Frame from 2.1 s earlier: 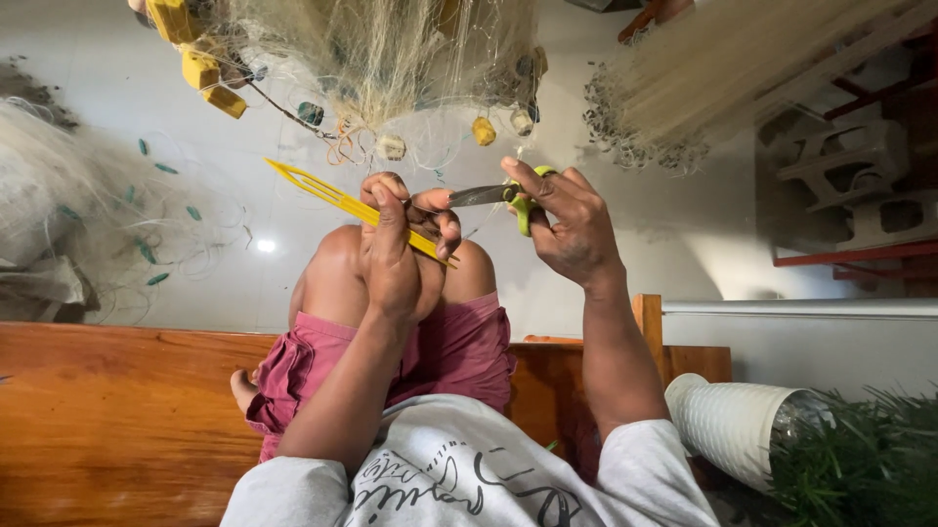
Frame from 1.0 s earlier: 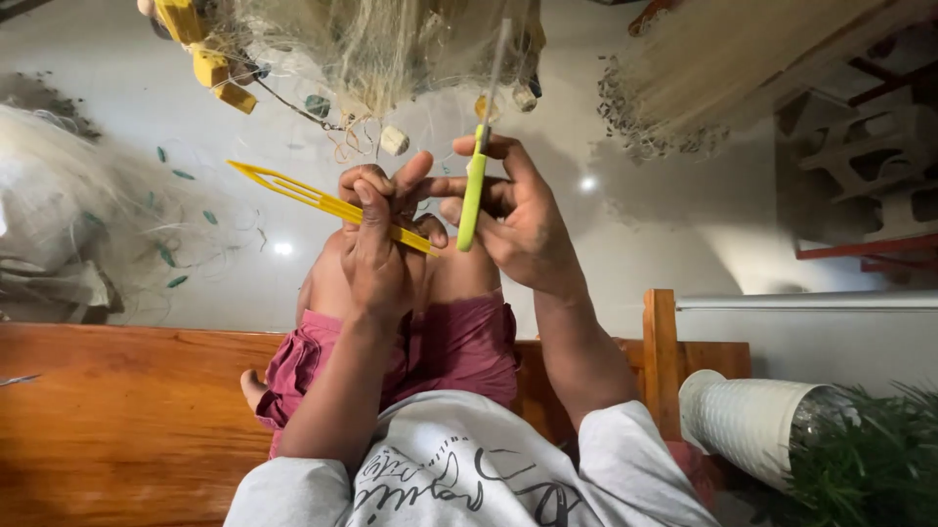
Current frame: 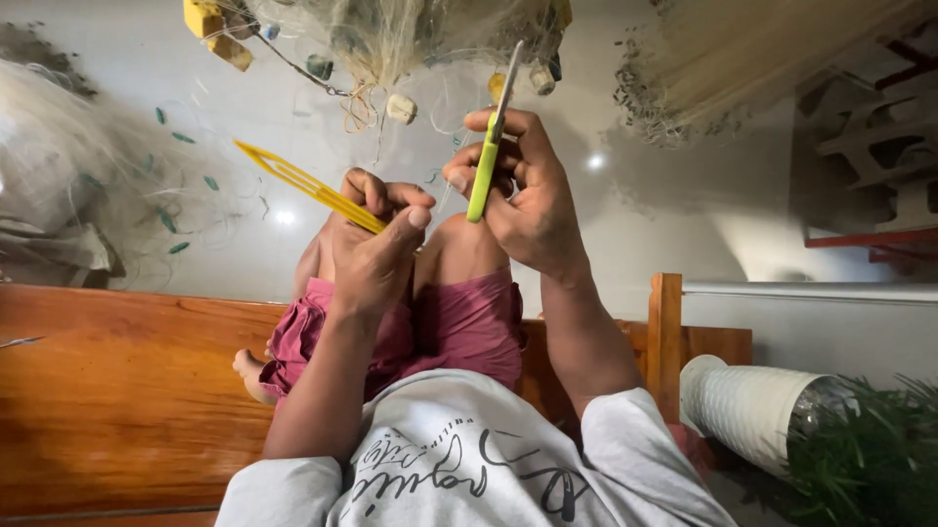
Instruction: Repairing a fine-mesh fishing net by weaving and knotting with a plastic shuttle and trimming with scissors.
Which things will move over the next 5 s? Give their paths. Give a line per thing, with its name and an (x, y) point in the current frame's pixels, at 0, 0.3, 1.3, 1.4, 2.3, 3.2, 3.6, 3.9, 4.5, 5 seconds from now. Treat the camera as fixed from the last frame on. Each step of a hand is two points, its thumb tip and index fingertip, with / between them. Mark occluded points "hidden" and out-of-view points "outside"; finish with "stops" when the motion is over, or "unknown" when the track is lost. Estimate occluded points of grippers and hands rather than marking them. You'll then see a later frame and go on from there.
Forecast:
yellow plastic netting shuttle: (319, 192) (326, 228) (347, 221) (342, 216) (344, 227) (330, 221) (394, 273) (336, 229) (329, 214) (329, 213)
green-handled scissors: (494, 132) (501, 145) (575, 198) (562, 199) (502, 208) (567, 168) (494, 139) (527, 143) (547, 157) (549, 173)
fine-mesh fishing net with yellow floats: (388, 44) (371, 51) (386, 50) (382, 48) (386, 45) (374, 46) (384, 42) stops
left hand: (425, 211)/(374, 208) (426, 219)/(380, 224) (424, 203)/(385, 229) (415, 196)/(378, 224) (421, 213)/(381, 237) (408, 199)/(374, 230) (439, 197)/(414, 239) (415, 196)/(384, 230) (391, 189)/(367, 218) (396, 195)/(368, 222)
right hand: (450, 175)/(470, 122) (457, 186)/(477, 132) (515, 214)/(546, 179) (500, 219)/(537, 171) (506, 227)/(497, 178) (528, 192)/(556, 144) (436, 198)/(470, 137) (468, 171)/(504, 129) (472, 184)/(516, 145) (475, 199)/(517, 163)

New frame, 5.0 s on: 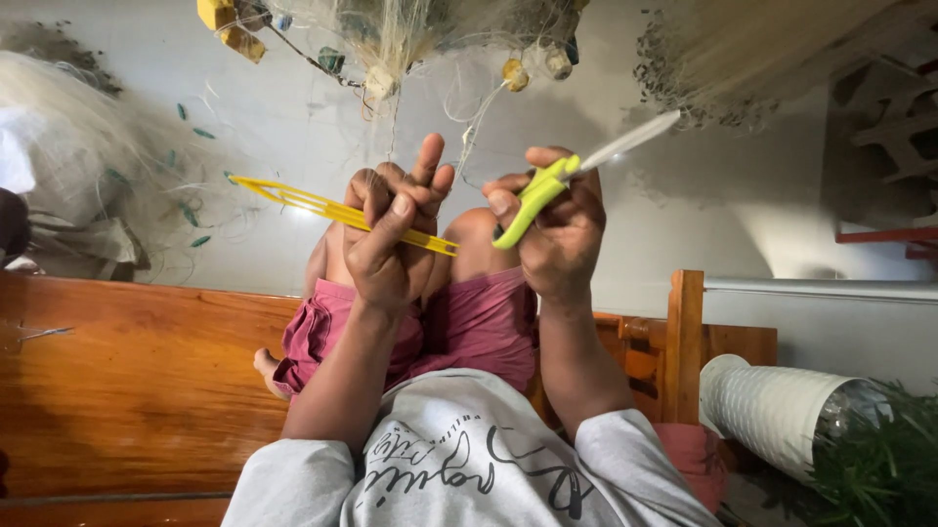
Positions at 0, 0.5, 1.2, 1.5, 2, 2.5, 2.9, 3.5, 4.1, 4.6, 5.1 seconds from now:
yellow plastic netting shuttle: (343, 214) (358, 214) (362, 214) (368, 214) (371, 211) (372, 211) (359, 212) (342, 200) (454, 206) (863, 322) (615, 261)
green-handled scissors: (569, 171) (580, 186) (539, 212) (530, 204) (532, 202) (536, 199) (569, 200) (464, 354) stops
fine-mesh fishing net with yellow floats: (399, 37) (404, 31) (404, 25) (406, 26) (404, 25) (401, 28) (396, 29) outside outside outside outside
left hand: (411, 195)/(383, 223) (426, 218)/(395, 229) (404, 229)/(380, 233) (411, 228)/(384, 235) (415, 228)/(390, 232) (416, 225)/(390, 226) (405, 224)/(376, 227) (407, 212)/(374, 218) (487, 233)/(468, 205) (497, 132)/(539, 117) (409, 98)/(418, 59)
right hand: (491, 198)/(535, 161) (507, 207)/(544, 171) (520, 231)/(539, 178) (515, 222)/(531, 172) (517, 219)/(533, 169) (523, 211)/(539, 166) (539, 212)/(571, 164) (488, 362)/(481, 364) (460, 222)/(466, 187) (832, 336)/(812, 315) (589, 265)/(590, 247)

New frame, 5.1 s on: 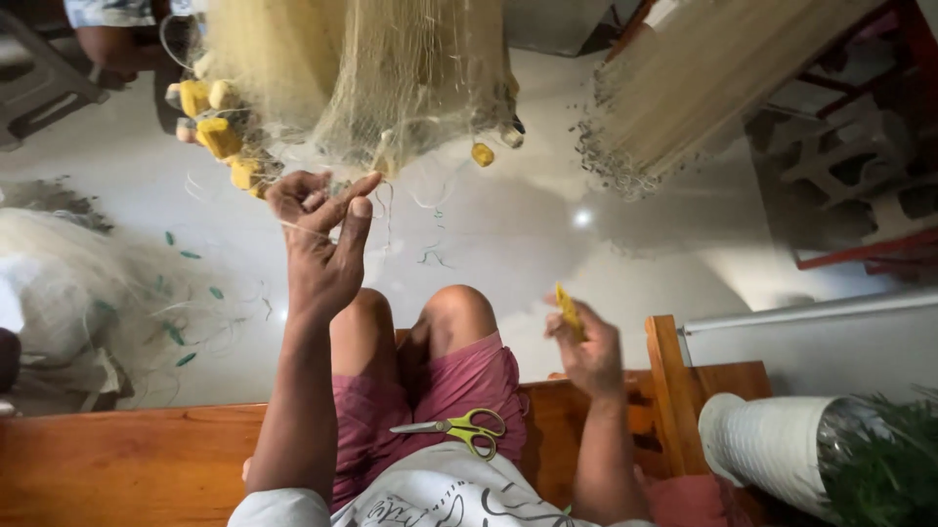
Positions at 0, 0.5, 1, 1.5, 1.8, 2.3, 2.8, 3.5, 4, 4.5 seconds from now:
yellow plastic netting shuttle: (569, 310) (498, 350) (409, 401) (462, 25) outside (583, 15) (519, 85) (528, 353) (461, 334) (472, 80)
fine-mesh fishing net with yellow floats: (374, 81) (357, 81) (329, 72) (319, 57) (322, 41) (358, 60) (337, 79) (325, 81) (333, 75) (343, 82)
left hand: (364, 202)/(368, 172) (334, 221)/(354, 217) (387, 192)/(308, 189) (368, 207)/(289, 199) (377, 214)/(302, 203) (359, 202)/(295, 204) (352, 208)/(302, 229) (336, 192)/(329, 214) (399, 170)/(358, 206) (384, 192)/(332, 222)
right hand: (548, 318)/(545, 302) (476, 357)/(470, 349) (403, 401)/(387, 392) outside outside outside (480, 101)/(462, 109) (494, 347)/(477, 334) (444, 329)/(442, 339) (412, 83)/(398, 96)

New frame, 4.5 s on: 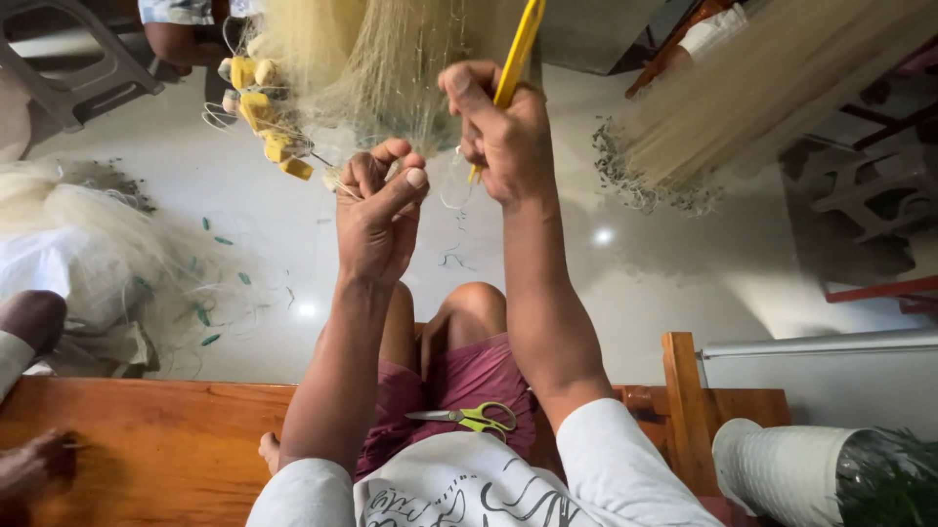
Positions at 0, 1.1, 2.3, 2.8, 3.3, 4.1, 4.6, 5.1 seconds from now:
yellow plastic netting shuttle: (511, 76) (504, 88) (550, 170) (759, 330) (721, 348) (517, 402) (533, 385) (494, 460)
fine-mesh fishing net with yellow floats: (393, 73) (391, 82) (390, 77) (397, 92) (403, 102) (378, 91) (370, 88) (372, 96)
left hand: (419, 179)/(369, 204) (405, 189)/(380, 206) (405, 172)/(407, 203) (413, 174)/(400, 193) (388, 185)/(399, 183) (341, 177)/(351, 156) (364, 200)/(375, 196) (436, 207)/(390, 198)
right hand: (456, 75)/(442, 89) (450, 101)/(443, 117) (506, 182)/(509, 164) (795, 327)/(758, 290) (709, 335)/(687, 322) (490, 393)/(470, 377) (527, 384)/(492, 367) (451, 440)/(424, 407)

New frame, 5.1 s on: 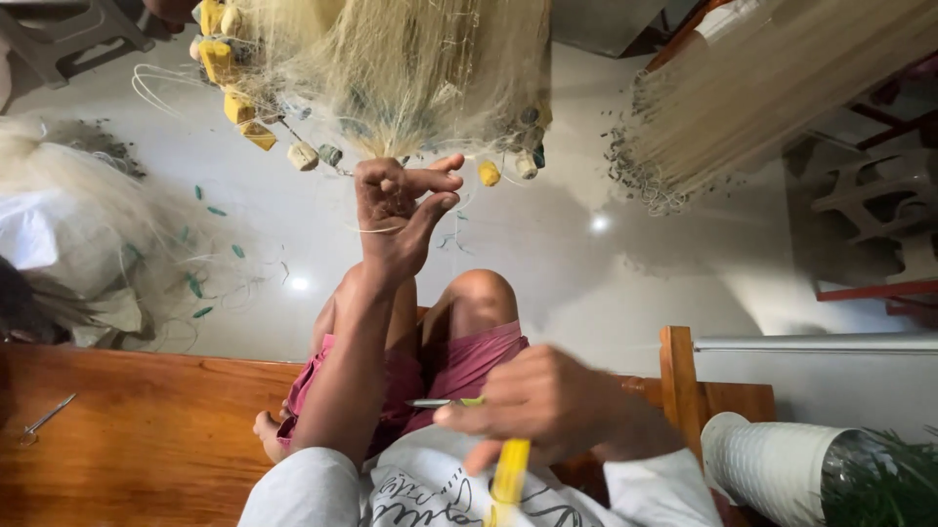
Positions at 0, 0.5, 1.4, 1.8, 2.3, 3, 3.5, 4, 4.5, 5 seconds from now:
yellow plastic netting shuttle: (511, 468) (546, 359) (416, 182) (553, 447) (494, 175) (660, 195) (448, 336) (410, 360) (418, 414) (479, 441)
fine-mesh fishing net with yellow floats: (396, 73) (390, 77) (393, 70) (399, 65) (413, 73) (406, 79) (400, 84) (399, 90) (406, 103) (410, 102)
left hand: (456, 197)/(409, 186) (437, 190)/(384, 186) (442, 203)/(399, 178) (419, 161)/(360, 150) (387, 197)/(350, 164) (367, 172)/(365, 167) (397, 173)/(365, 169) (409, 176)/(380, 176) (404, 188)/(379, 188) (406, 192)/(381, 194)
right hand: (467, 445)/(440, 410) (544, 343)/(544, 293) (422, 176)/(420, 148) (463, 373)/(450, 367) (506, 185)/(505, 165) (577, 231)/(562, 224) (442, 327)/(415, 303) (405, 350)/(381, 335) (429, 390)/(390, 372) (452, 399)/(418, 386)

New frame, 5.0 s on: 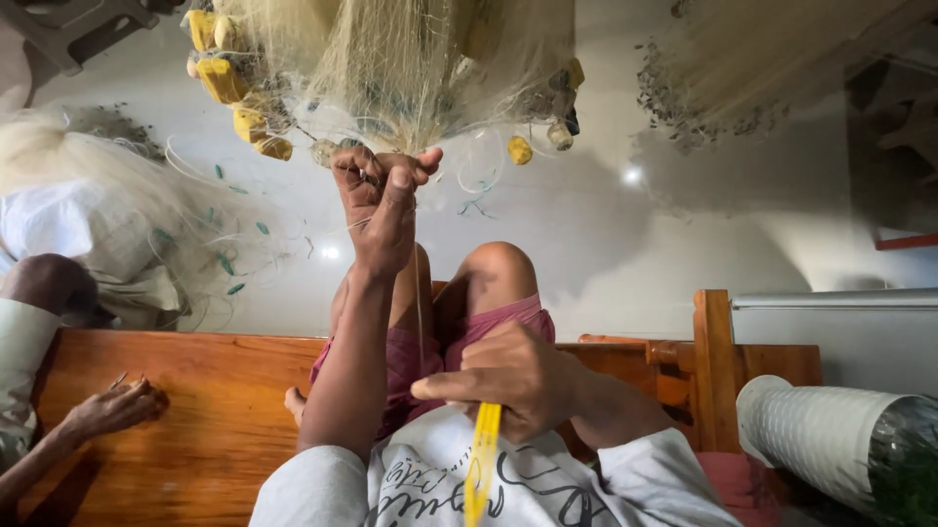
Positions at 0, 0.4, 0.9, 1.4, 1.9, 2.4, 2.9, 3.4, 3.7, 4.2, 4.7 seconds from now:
yellow plastic netting shuttle: (485, 439) (455, 420) (506, 147) (460, 123) (516, 125) (610, 236) (487, 416) (437, 400) (443, 404) (497, 162) (444, 192)
fine-mesh fishing net with yellow floats: (396, 70) (393, 64) (370, 51) (360, 31) (364, 31) (371, 51) (380, 76) (392, 43) (368, 30) (387, 35) (406, 45)
left hand: (400, 173)/(374, 176) (409, 180)/(386, 175) (388, 148)/(400, 161) (371, 120)/(406, 142) (433, 103)/(465, 121) (356, 113)/(386, 135) (386, 189)/(404, 195) (316, 178)/(343, 188) (322, 177)/(351, 178) (386, 172)/(406, 154) (429, 172)/(451, 157)
right hand: (458, 394)/(419, 385) (457, 373)/(411, 373) (530, 137)/(528, 101) (481, 143)/(487, 83) (488, 127)/(485, 92) (630, 260)/(626, 227) (481, 398)/(448, 393) (424, 380)/(396, 372) (422, 386)/(395, 375) (527, 163)/(533, 137) (448, 211)/(476, 134)

